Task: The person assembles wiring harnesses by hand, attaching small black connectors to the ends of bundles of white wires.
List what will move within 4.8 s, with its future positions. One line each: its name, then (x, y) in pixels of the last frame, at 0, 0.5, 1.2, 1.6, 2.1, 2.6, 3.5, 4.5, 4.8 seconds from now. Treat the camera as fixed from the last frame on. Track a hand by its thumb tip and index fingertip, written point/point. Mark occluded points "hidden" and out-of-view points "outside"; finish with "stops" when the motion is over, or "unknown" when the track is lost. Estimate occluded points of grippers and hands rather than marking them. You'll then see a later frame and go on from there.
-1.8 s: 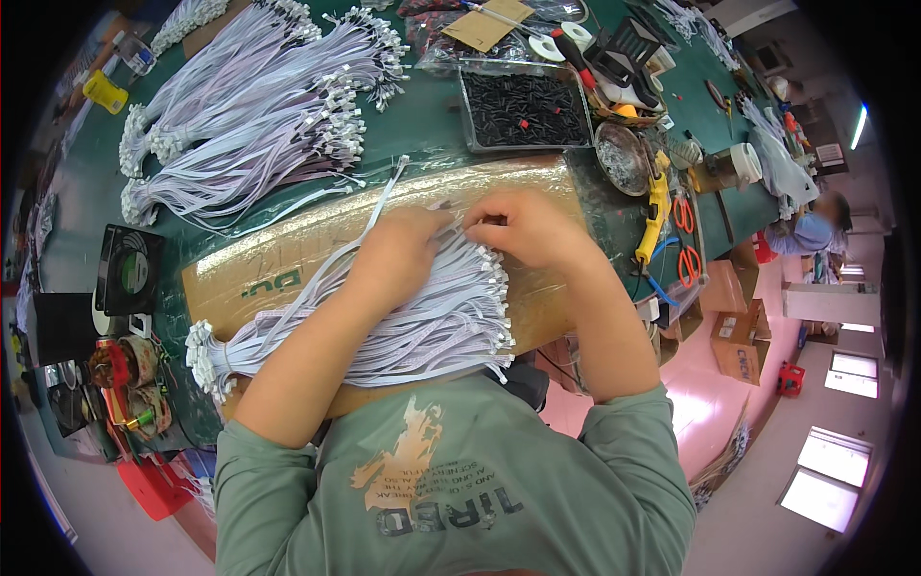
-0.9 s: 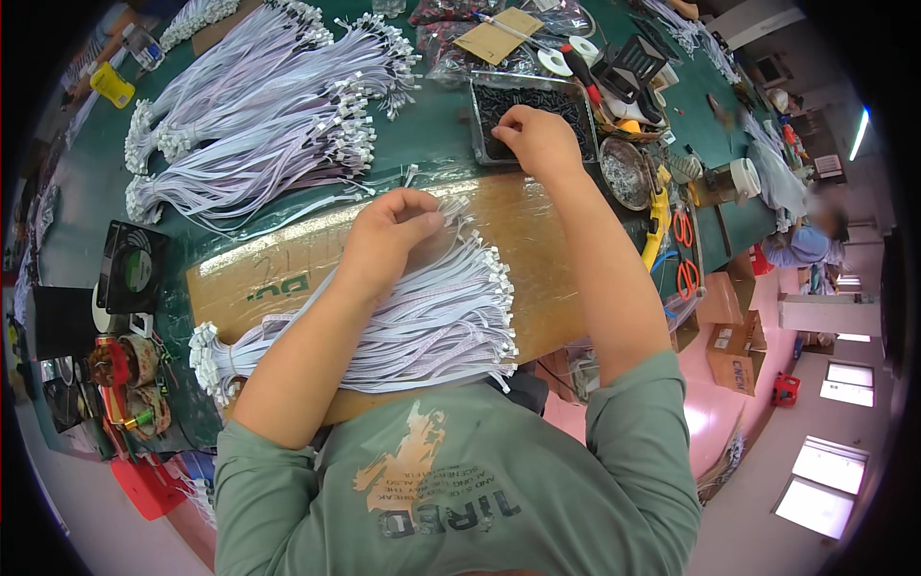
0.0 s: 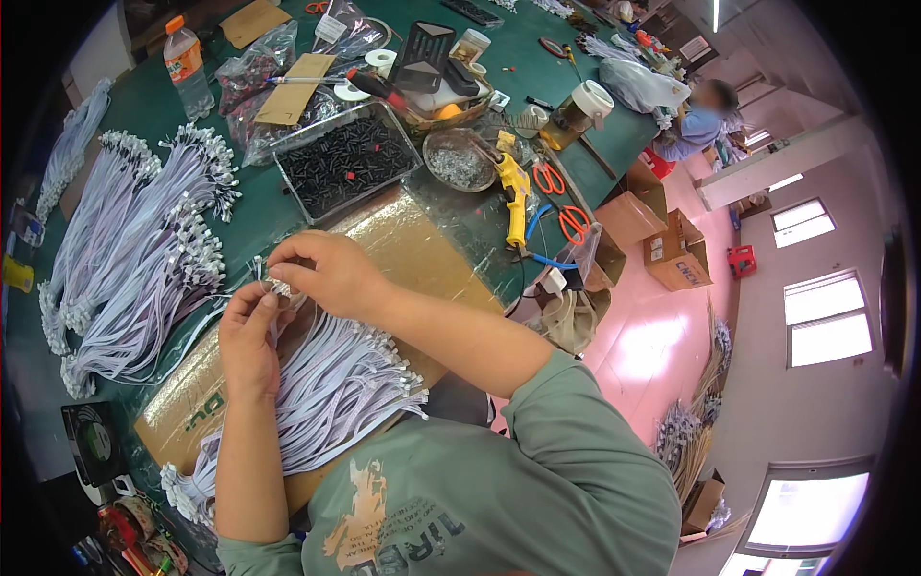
left hand: (269, 296)/(268, 286) (275, 298)/(275, 288) (277, 296)/(279, 288) (284, 293)/(286, 284) (282, 292)/(282, 284) (282, 290)/(283, 281) (293, 296)/(289, 285) stops
right hand: (279, 272)/(277, 265) (278, 280)/(281, 273) (273, 274)/(274, 266) (289, 245)/(286, 235) (288, 256)/(292, 255) (286, 274)/(289, 262) (275, 264)/(268, 248) (295, 277)/(280, 260) (295, 280)/(278, 270)

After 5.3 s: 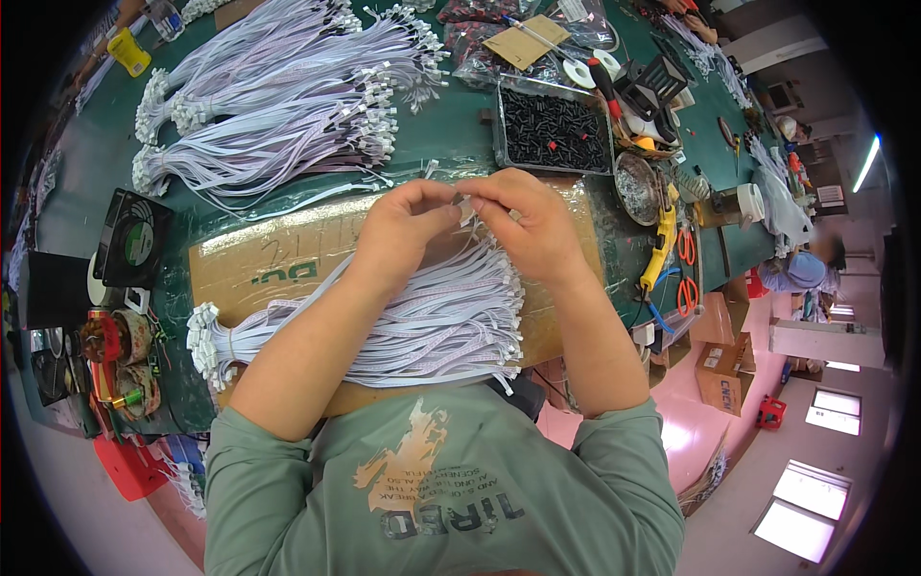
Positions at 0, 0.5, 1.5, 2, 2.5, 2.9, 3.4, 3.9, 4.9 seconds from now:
white flat wire with connector: (465, 209) (464, 211) (437, 188) (450, 183) stops
left hand: (457, 211)/(456, 196) (456, 201)/(457, 206) (455, 251)/(446, 242) (466, 223)/(467, 211) (461, 221)/(462, 211) (458, 222)/(454, 214) (456, 216)/(452, 208) (458, 217)/(454, 208) (463, 218)/(464, 203)
right hand: (479, 203)/(468, 175) (478, 194)/(474, 170) (467, 149)/(470, 137) (520, 138)/(521, 128) (540, 129)/(542, 122) (543, 134)/(540, 126) (493, 205)/(489, 190) (478, 213)/(473, 199) (483, 214)/(479, 196)

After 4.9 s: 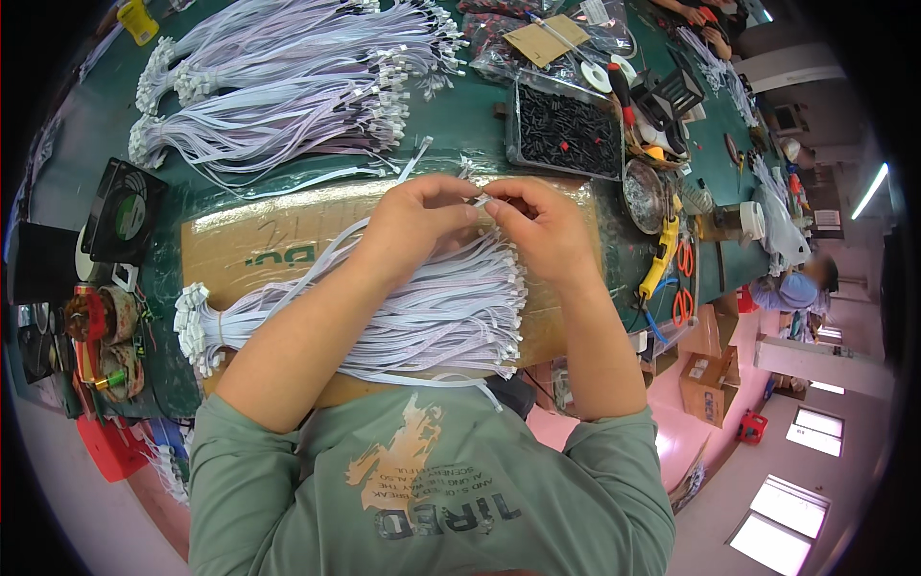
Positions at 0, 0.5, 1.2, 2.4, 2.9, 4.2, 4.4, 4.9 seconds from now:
white flat wire with connector: (479, 206) (479, 212) (461, 188) hidden hidden hidden hidden hidden
small black connector sleeve: hidden hidden hidden hidden (504, 168) (495, 179) (487, 193) (501, 188)
left hand: (472, 211)/(473, 197) (469, 212)/(465, 210) (459, 197)/(454, 179) (466, 220)/(466, 207) (469, 210)/(470, 204) stops
right hand: (493, 209)/(489, 190) (492, 208)/(489, 194) (493, 179)/(491, 166) (553, 128)/(549, 121) (513, 180)/(508, 167) (504, 191)/(500, 177) (497, 205)/(490, 193) (508, 189)/(504, 179)

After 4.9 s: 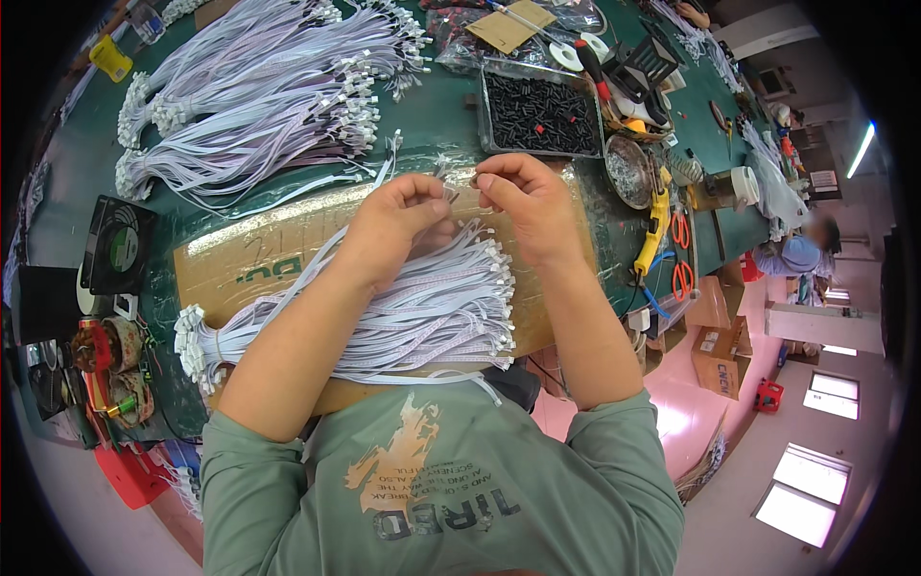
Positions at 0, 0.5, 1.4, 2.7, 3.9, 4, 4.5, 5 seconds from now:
white flat wire with connector: (450, 200) (453, 201) (433, 181) (433, 181) hidden hidden hidden hidden
white flat wire with connector: hidden hidden hidden (467, 219) (450, 193) stops
small black connector sleeve: (475, 179) (459, 194) hidden hidden hidden hidden hidden hidden
left hand: (444, 203)/(444, 197) (446, 205)/(445, 197) (444, 224)/(446, 207) (454, 233)/(464, 219) (436, 198)/(441, 191) (436, 201)/(440, 190) stops
right hand: (482, 178)/(477, 170) (466, 200)/(461, 183) (493, 140)/(491, 110) (526, 112)/(525, 101) (470, 180)/(457, 164) (472, 172)/(462, 158) (468, 179)/(460, 168) (455, 205)/(444, 167)

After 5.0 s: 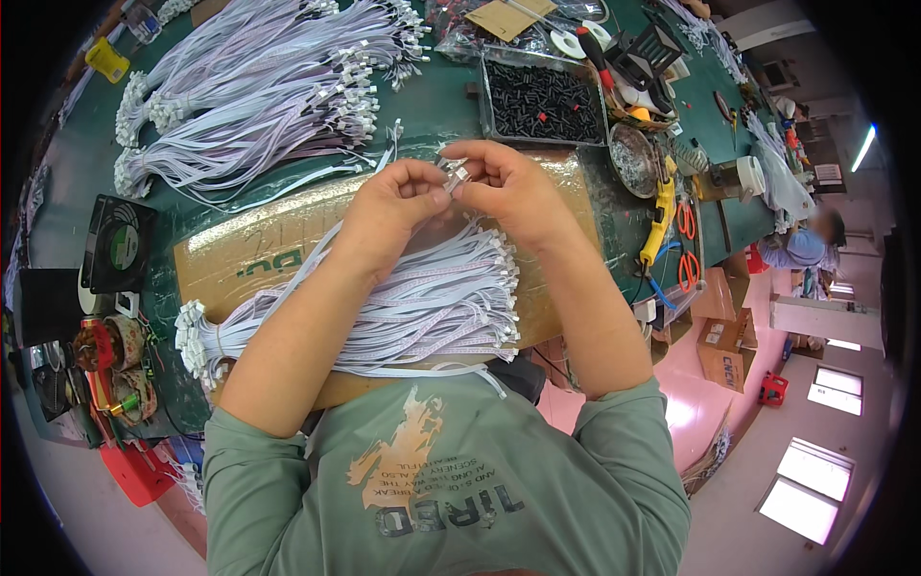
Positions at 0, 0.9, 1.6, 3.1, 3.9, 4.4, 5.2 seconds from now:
white flat wire with connector: hidden hidden (466, 216) (443, 194) stops
left hand: (444, 192)/(442, 179) (452, 236)/(450, 229) (456, 240)/(453, 228) (443, 191)/(444, 192) (431, 178)/(433, 175) (435, 180)/(435, 179) (437, 182)/(439, 182)
right hand: (457, 194)/(446, 156) (508, 113)/(510, 109) (492, 221)/(471, 209) (512, 103)/(514, 93) (466, 172)/(464, 161) (474, 177)/(470, 165) (480, 175)/(472, 163)

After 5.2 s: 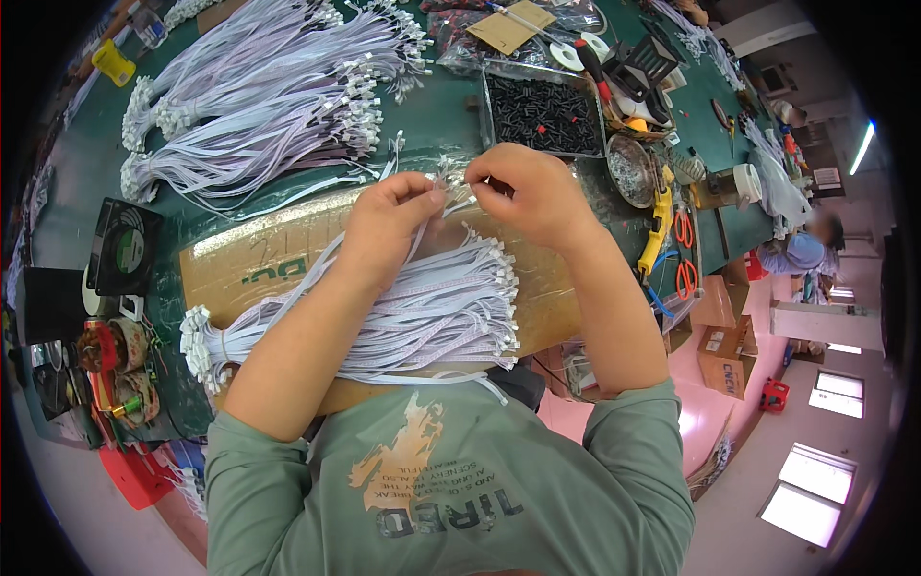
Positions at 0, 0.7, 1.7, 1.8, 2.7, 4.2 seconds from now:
white flat wire with connector: (440, 206) (456, 199) (456, 191) (456, 191) (456, 189) (404, 178)
left hand: (438, 194)/(440, 194) (451, 207)/(447, 196) (449, 209)/(446, 199) (449, 210)/(446, 200) (452, 209)/(442, 188) (442, 238)/(442, 235)
right hand: (480, 188)/(472, 175) (472, 164)/(466, 158) (469, 168)/(461, 161) (468, 170)/(460, 163) (471, 188)/(461, 160) (514, 125)/(521, 120)

